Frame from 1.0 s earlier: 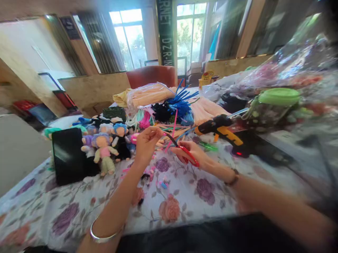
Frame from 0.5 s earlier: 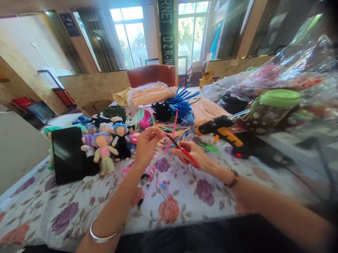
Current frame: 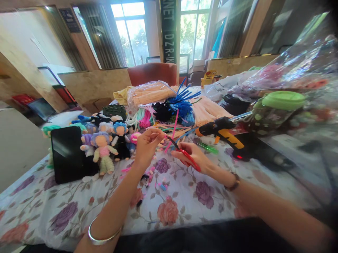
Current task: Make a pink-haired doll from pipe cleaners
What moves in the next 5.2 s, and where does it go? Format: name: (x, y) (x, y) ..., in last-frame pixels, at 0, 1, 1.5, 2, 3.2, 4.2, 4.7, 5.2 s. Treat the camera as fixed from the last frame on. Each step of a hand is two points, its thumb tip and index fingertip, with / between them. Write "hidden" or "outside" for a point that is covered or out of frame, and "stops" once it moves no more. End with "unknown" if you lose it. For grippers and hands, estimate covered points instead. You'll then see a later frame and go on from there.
right hand: (171, 153)/(182, 156) (170, 154)/(182, 159) (171, 154)/(182, 157) (172, 153)/(181, 157) (172, 151)/(181, 155) (168, 149)/(175, 155) (166, 149)/(176, 155) (170, 142)/(179, 149)

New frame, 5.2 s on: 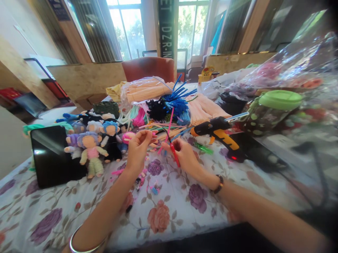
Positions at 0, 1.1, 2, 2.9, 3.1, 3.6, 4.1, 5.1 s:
red-handled scissors: (173, 150) (172, 147) (180, 146) (181, 149) stops
short pink pipe cleaner piece: (154, 134) (156, 133) (155, 136) (156, 141) stops
left hand: (153, 131)/(153, 134) (156, 133)/(151, 133) (157, 137)/(148, 133) (156, 140)/(146, 136) (156, 140)/(145, 138) (158, 141)/(144, 139) stops
right hand: (163, 144)/(172, 151) (170, 148)/(172, 152) (171, 145)/(179, 152) (173, 149)/(179, 155) (173, 149)/(180, 155) stops

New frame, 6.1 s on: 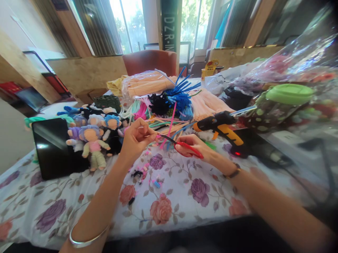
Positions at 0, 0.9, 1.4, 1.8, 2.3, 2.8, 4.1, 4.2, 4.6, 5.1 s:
short pink pipe cleaner piece: (158, 136) (158, 137) (158, 137) (158, 137) (157, 137) (158, 137) (157, 131) (158, 132) (169, 144) (162, 138)
left hand: (158, 137)/(145, 135) (158, 136)/(145, 135) (158, 137)/(144, 135) (159, 137)/(145, 136) (160, 138)/(144, 136) (160, 137)/(145, 137) (155, 132)/(151, 129) (157, 133)/(152, 130) (169, 140)/(164, 138) (164, 136)/(156, 133)
right hand: (174, 147)/(184, 153) (174, 149)/(180, 153) (173, 149)/(181, 153) (174, 149)/(181, 153) (174, 149)/(180, 153) (174, 149)/(181, 154) (176, 142)/(183, 140) (174, 143)/(180, 141) (172, 143)/(182, 137) (174, 140)/(185, 139)

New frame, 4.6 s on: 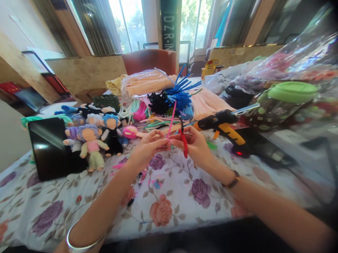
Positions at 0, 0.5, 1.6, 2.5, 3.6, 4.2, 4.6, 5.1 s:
red-handled scissors: (184, 139) (184, 139) (184, 140) (181, 145) (180, 147) stops
short pink pipe cleaner piece: (168, 143) (162, 137) (171, 140) (161, 130) (160, 133) stops
left hand: (169, 139)/(163, 138) (163, 135)/(156, 132) (173, 140)/(172, 142) (163, 130)/(159, 134) stops
right hand: (172, 143)/(182, 136) (175, 140)/(185, 138) (172, 141)/(184, 137) (170, 148)/(179, 148) (167, 150)/(178, 150) stops

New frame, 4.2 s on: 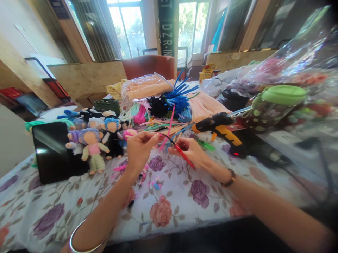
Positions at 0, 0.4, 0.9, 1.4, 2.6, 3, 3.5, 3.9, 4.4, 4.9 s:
red-handled scissors: (178, 149) (179, 149) (179, 150) (179, 149) (178, 164) stops
short pink pipe cleaner piece: (159, 135) (160, 135) (160, 136) (159, 135) (160, 134) (172, 141) (172, 143) (160, 136) (159, 135) (162, 135)
left hand: (160, 135)/(159, 137) (160, 134)/(159, 138) (161, 134)/(159, 137) (161, 135)/(160, 137) (160, 133)/(161, 134) (170, 141)/(171, 142) (170, 141)/(171, 143) (162, 134)/(161, 136) (159, 133)/(159, 134) (163, 135)/(163, 135)
right hand: (167, 151)/(178, 151) (167, 151)/(178, 152) (167, 152)/(179, 152) (166, 152)/(179, 151) (174, 148)/(173, 153) (170, 138)/(168, 146) (170, 142)/(175, 151) (174, 151)/(169, 153) (164, 162)/(157, 162) (169, 144)/(166, 145)

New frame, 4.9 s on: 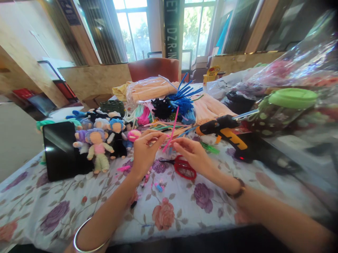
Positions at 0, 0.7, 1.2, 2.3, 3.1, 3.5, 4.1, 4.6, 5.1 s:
short pink pipe cleaner piece: (166, 136) (173, 142) (173, 145) (176, 144) (176, 146) (175, 143) stops
left hand: (167, 136)/(167, 136) (174, 142)/(174, 145) (174, 144)/(174, 147) (175, 143)/(175, 150) (175, 143)/(174, 152) (173, 140)/(174, 149) (175, 146)/(173, 149) (173, 144)/(171, 148) (173, 143)/(172, 147)
right hand: (173, 145)/(170, 146) (176, 143)/(176, 148) stops

